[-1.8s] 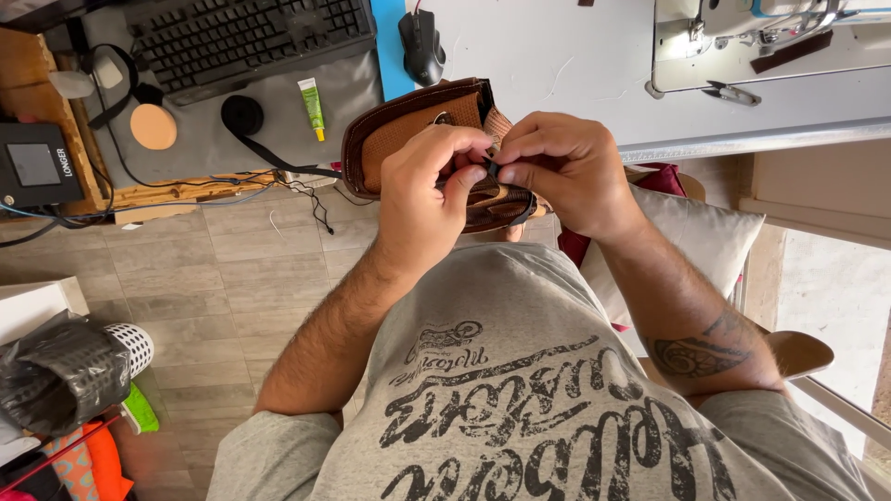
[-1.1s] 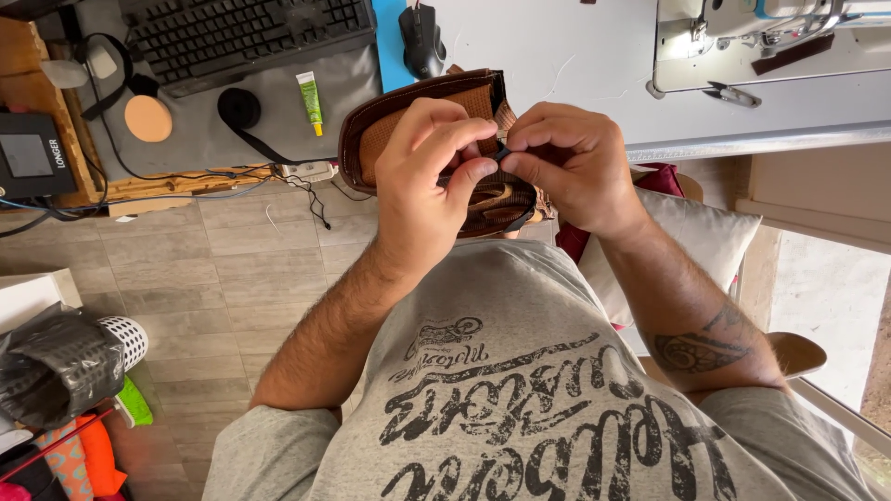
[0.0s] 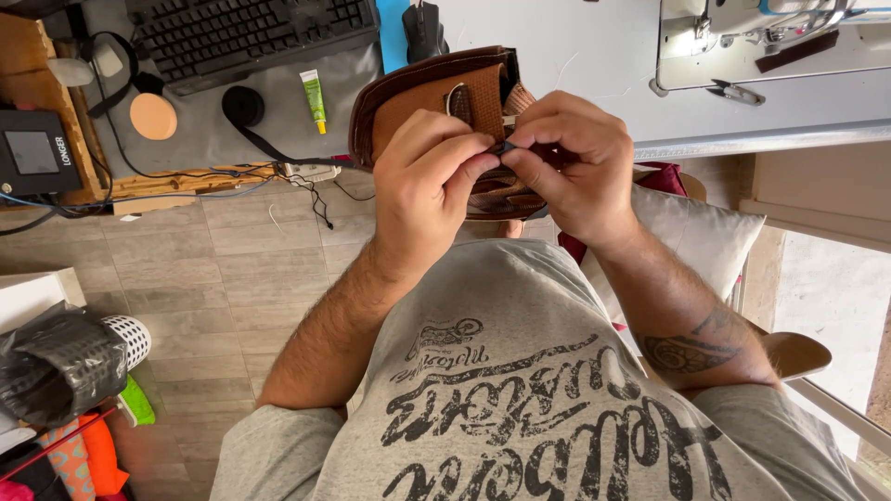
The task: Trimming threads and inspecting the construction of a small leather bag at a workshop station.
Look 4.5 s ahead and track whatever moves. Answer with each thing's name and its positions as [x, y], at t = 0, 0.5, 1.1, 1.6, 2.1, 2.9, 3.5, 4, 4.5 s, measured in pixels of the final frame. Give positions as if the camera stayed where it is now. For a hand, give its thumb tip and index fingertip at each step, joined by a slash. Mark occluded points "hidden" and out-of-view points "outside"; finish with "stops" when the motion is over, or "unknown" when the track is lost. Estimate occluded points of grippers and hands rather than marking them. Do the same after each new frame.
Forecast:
small brown leather bag: [443, 122] [420, 144] [433, 162] [442, 164] [438, 163] [484, 190] [474, 183] [461, 191] [470, 179]
black binding tape: [501, 147] [527, 204] [540, 229] [544, 235] [541, 234] [533, 250] [539, 239] [537, 227] [540, 221]
left hand: [499, 148]/[487, 143] [501, 197]/[509, 204] [507, 224]/[523, 234] [510, 224]/[530, 239] [511, 228]/[527, 241] [524, 278]/[527, 222] [530, 236]/[518, 219] [531, 230]/[515, 210] [538, 239]/[520, 202]
right hand: [504, 150]/[512, 148] [522, 194]/[525, 190] [553, 217]/[548, 232] [556, 222]/[552, 235] [555, 224]/[548, 237] [562, 231]/[547, 233] [556, 215]/[554, 229] [547, 225]/[553, 218] [559, 199]/[550, 213]

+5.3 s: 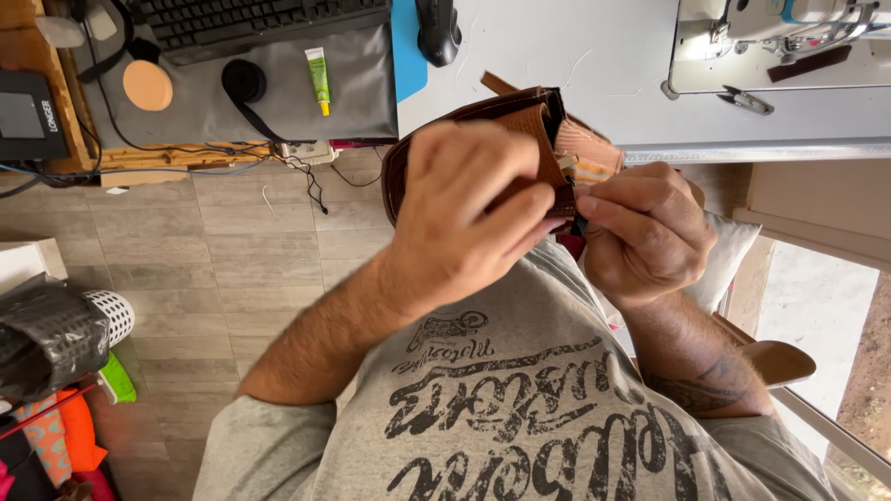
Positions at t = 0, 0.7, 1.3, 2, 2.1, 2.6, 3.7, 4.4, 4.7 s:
small brown leather bag: [501, 156] [477, 144] [471, 131] [471, 132] [465, 131] [464, 130] [469, 130] [500, 120] [504, 123]
black binding tape: [578, 220] [565, 208] [559, 189] [550, 169] [550, 166] [551, 161] [540, 138] [544, 123] [534, 129]
left hand: [567, 205]/[544, 197] [544, 184]/[536, 193] [562, 179]/[533, 182] [544, 161]/[525, 168] [543, 161]/[525, 166] [545, 159]/[525, 167] [539, 133]/[524, 145] [523, 100]/[509, 117] [518, 98]/[504, 115]
right hand: [603, 198]/[583, 210] [573, 187]/[571, 196] [571, 164]/[566, 173] [544, 181]/[560, 158] [545, 182]/[565, 162] [541, 166]/[554, 166] [530, 143]/[546, 142] [577, 123]/[571, 130] [564, 154]/[552, 154]

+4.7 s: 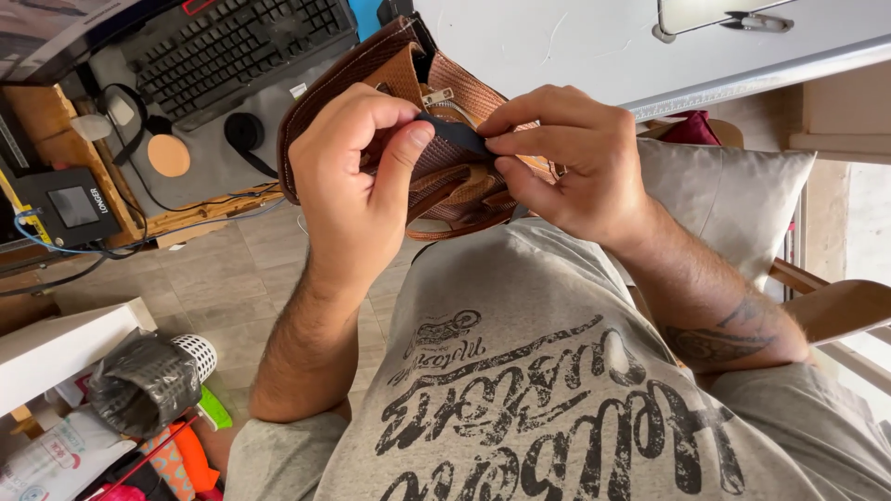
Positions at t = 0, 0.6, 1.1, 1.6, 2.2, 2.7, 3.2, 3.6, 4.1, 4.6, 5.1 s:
small brown leather bag: [425, 136] [415, 147] [409, 155] [393, 145] [391, 150] [395, 170] [416, 191] [401, 176] [429, 188] [414, 186] [409, 185]
black binding tape: [457, 135] [453, 131] [437, 143] [429, 179] [429, 207] [422, 199] [437, 161] [431, 132] [424, 125] stops
left hand: [421, 113]/[417, 131] [428, 115]/[423, 133] [393, 126]/[393, 141] [382, 182]/[385, 184] [399, 212]/[406, 209] [441, 210]/[418, 144] [414, 153]/[411, 166] [365, 130]/[369, 147] [357, 121]/[357, 137] stops
right hand: [502, 149]/[490, 152] [469, 141]/[474, 135] [464, 153]/[465, 144] [464, 165]/[464, 159] [448, 199]/[444, 189] [442, 190]/[447, 184] [444, 168]/[442, 136] [456, 164]/[477, 113] [504, 99]/[483, 105] [476, 133]/[466, 113] [461, 135]/[468, 112]

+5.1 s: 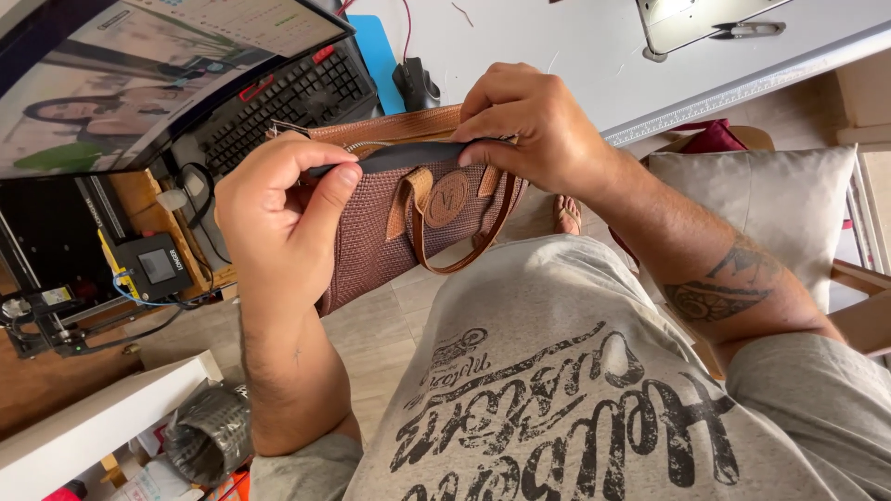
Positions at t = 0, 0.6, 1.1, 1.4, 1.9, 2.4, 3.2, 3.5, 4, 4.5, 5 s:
small brown leather bag: [406, 203] [415, 207] [413, 202] [421, 204] [487, 188] [546, 119] [539, 98] [545, 103] [546, 112] [547, 108] [552, 106]
black binding tape: [409, 154] [413, 156] [411, 153] [406, 150] [503, 137] [540, 55] [512, 61] [514, 67] [524, 71] [544, 71] [566, 75]
left hand: [350, 156]/[354, 167] [358, 152]/[363, 164] [375, 147]/[379, 159] [365, 152]/[370, 158] [447, 142]/[448, 140] [489, 57]/[489, 58] [490, 62]/[491, 62] [489, 63]/[490, 64] [513, 75]/[510, 73] stops
right hand: [452, 160]/[454, 141] [463, 170]/[429, 126] [429, 163]/[426, 133] [449, 150]/[430, 129] [555, 133]/[541, 112] [595, 73]/[597, 64] [536, 59]/[535, 52] [535, 70]/[538, 66] [534, 69]/[536, 67] [575, 75]/[570, 64] [626, 78]/[622, 73]

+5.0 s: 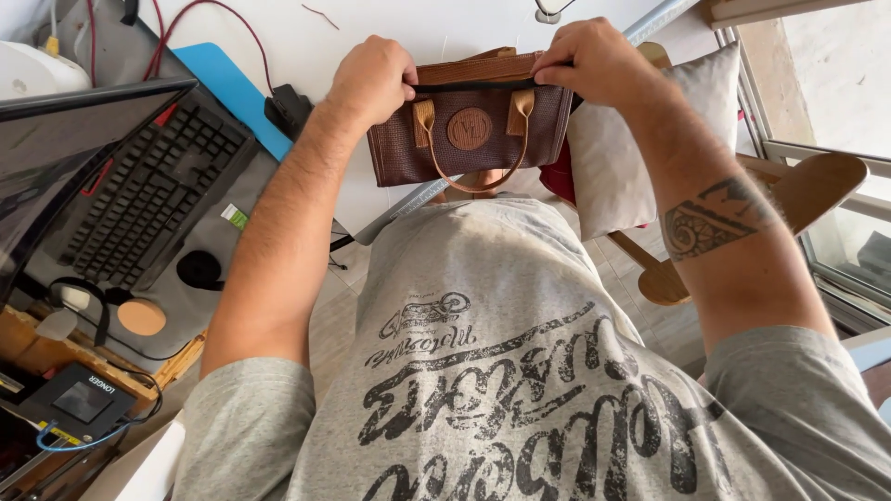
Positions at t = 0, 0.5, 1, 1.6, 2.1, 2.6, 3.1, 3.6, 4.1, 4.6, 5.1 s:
black binding tape: [473, 85] [472, 86] [473, 85] [456, 89] [456, 86] [457, 86] [458, 81] [480, 83] [498, 80] [504, 80] [509, 77]
left hand: [415, 95]/[414, 87] [414, 93]/[414, 87] [415, 95]/[416, 89] [413, 96]/[415, 89] [413, 97]/[415, 90] [414, 99]/[415, 90] [430, 100]/[432, 87] [448, 88]/[445, 84] stops
right hand: [538, 76]/[532, 70] [531, 84]/[529, 75] [527, 79]/[531, 75] [491, 97]/[491, 81] [492, 85]/[498, 78] [493, 82]/[502, 82] [493, 82]/[494, 78] [510, 87]/[507, 81] [549, 83]/[544, 63] [567, 90]/[572, 57] [584, 60]/[573, 58]

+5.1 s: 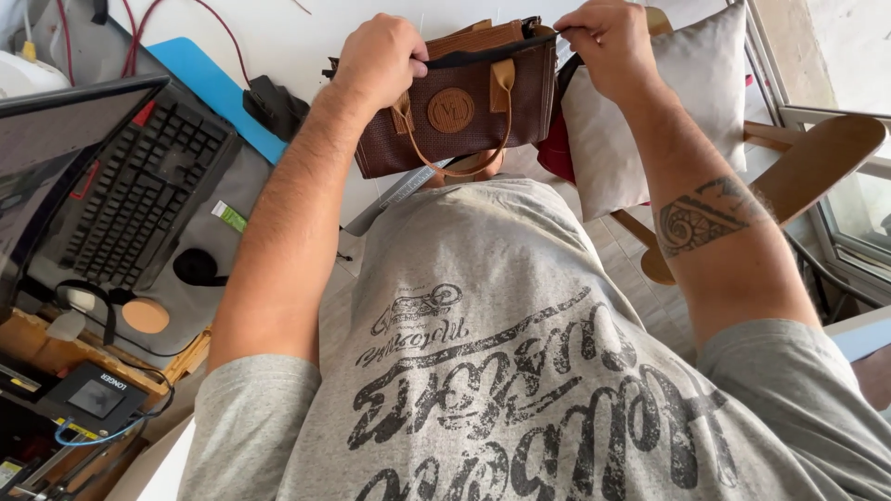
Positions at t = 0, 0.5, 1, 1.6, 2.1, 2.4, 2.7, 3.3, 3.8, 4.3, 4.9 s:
black binding tape: [490, 53] [488, 56] [485, 57] [487, 56] [483, 54] [484, 53] [495, 46] [535, 48] [536, 58] stops
left hand: [427, 70]/[424, 65] [425, 68]/[423, 64] [425, 69]/[421, 65] [425, 64]/[421, 65] [426, 61]/[420, 62] [423, 62]/[420, 62] [460, 65]/[460, 38] [523, 52]/[524, 52] [523, 64]/[524, 62] [520, 71]/[530, 67] [514, 65]/[521, 68]
right hand: [568, 30]/[556, 28] [554, 41]/[554, 41] [553, 49]/[559, 49] [555, 52]/[553, 44] [551, 52]/[554, 47] [549, 47]/[551, 42] [547, 47]/[549, 42] [547, 52]/[549, 48] [549, 57]/[548, 51] stops

